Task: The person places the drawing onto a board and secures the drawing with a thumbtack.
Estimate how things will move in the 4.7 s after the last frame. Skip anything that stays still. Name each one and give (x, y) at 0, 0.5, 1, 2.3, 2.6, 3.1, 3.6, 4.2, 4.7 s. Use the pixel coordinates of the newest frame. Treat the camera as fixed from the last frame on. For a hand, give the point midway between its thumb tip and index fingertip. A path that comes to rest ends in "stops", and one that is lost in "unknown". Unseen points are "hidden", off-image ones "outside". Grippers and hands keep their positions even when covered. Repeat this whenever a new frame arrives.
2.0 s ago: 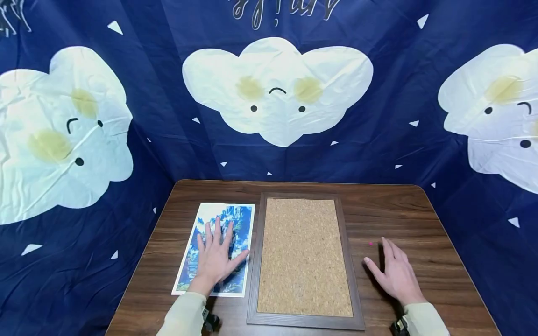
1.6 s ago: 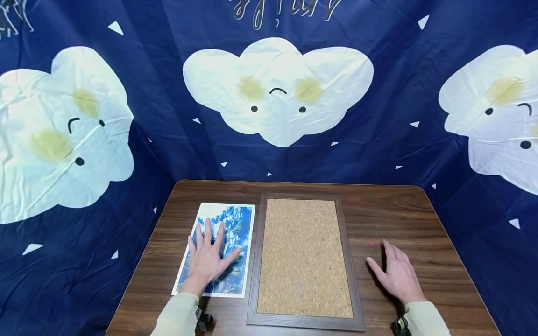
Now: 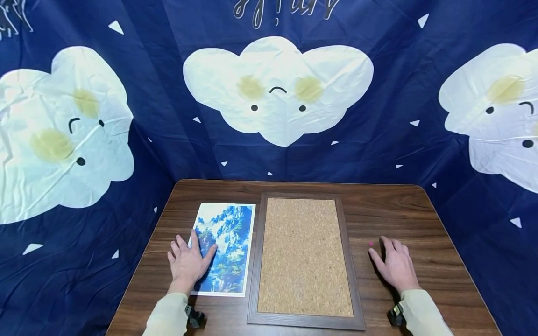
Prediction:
left hand: (196, 240) (191, 241) (193, 242) (194, 242) (194, 242) (193, 242) (189, 242) (185, 243) (182, 240)

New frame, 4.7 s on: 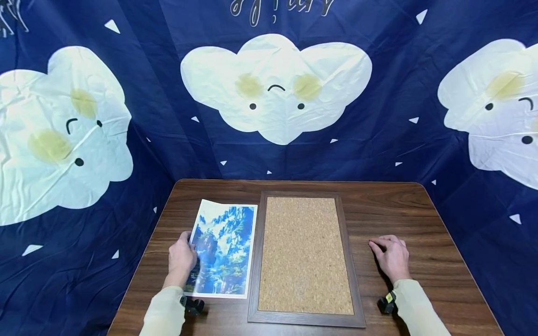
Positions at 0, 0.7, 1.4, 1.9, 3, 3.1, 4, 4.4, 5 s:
blue landscape drawing: (221, 247) (220, 247) (218, 244) (217, 243) (227, 244) (229, 244) (238, 245) (242, 246) (252, 245)
left hand: (182, 240) (180, 240) (177, 241) (176, 241) (187, 241) (188, 241) (198, 242) (202, 242) (212, 240)

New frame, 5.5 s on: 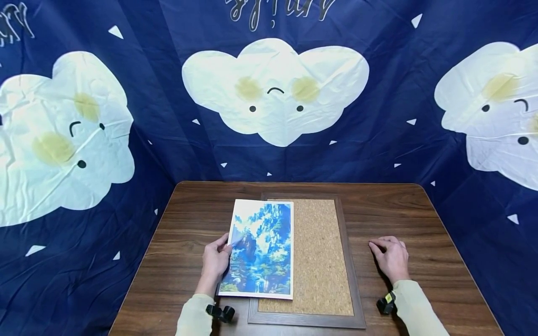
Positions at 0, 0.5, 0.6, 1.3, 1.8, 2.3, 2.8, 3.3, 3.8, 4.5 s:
blue landscape drawing: (260, 247) (263, 248) (264, 248) (270, 250) (275, 251) (280, 252) (284, 251) (287, 251) (290, 251) (295, 251)
left hand: (221, 241) (225, 241) (226, 241) (232, 242) (237, 244) (242, 243) (246, 244) (249, 243) (252, 243) (257, 244)

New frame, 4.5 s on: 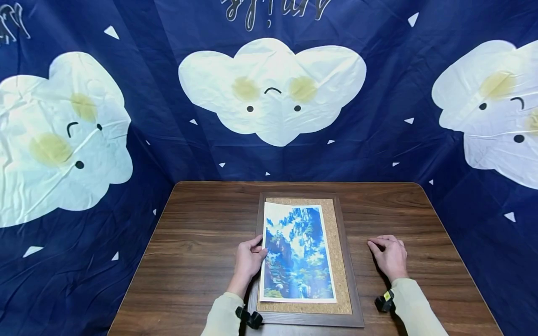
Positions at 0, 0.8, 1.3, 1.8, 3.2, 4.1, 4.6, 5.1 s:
pink thumbtack: (368, 241) (368, 241) (368, 241) (368, 240) (355, 233) (334, 222) (326, 220) (319, 219)
right hand: (364, 242) (364, 242) (363, 242) (364, 241) (350, 233) (327, 223) (319, 221) (312, 219)

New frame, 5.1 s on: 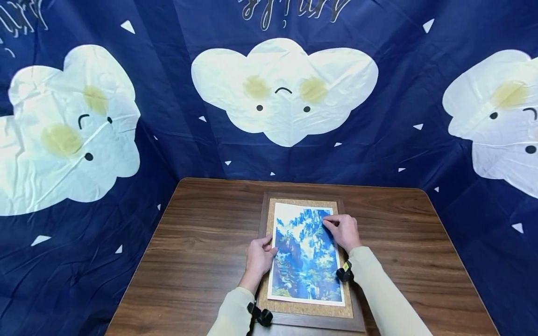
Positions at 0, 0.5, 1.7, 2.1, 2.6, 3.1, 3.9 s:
pink thumbtack: (324, 220) (320, 219) (312, 215) (309, 213) (308, 211) stops
right hand: (317, 220) (313, 220) (304, 216) (302, 214) (300, 213) stops

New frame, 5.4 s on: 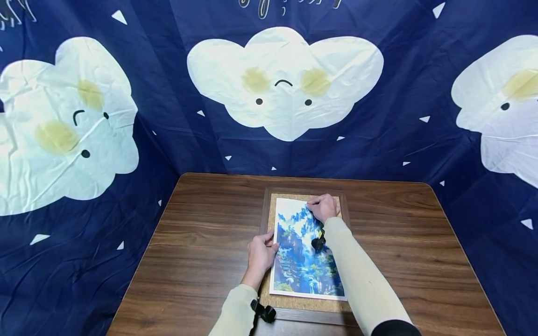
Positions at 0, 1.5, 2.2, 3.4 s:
right hand: (300, 205) (301, 205) (300, 205) (320, 206)

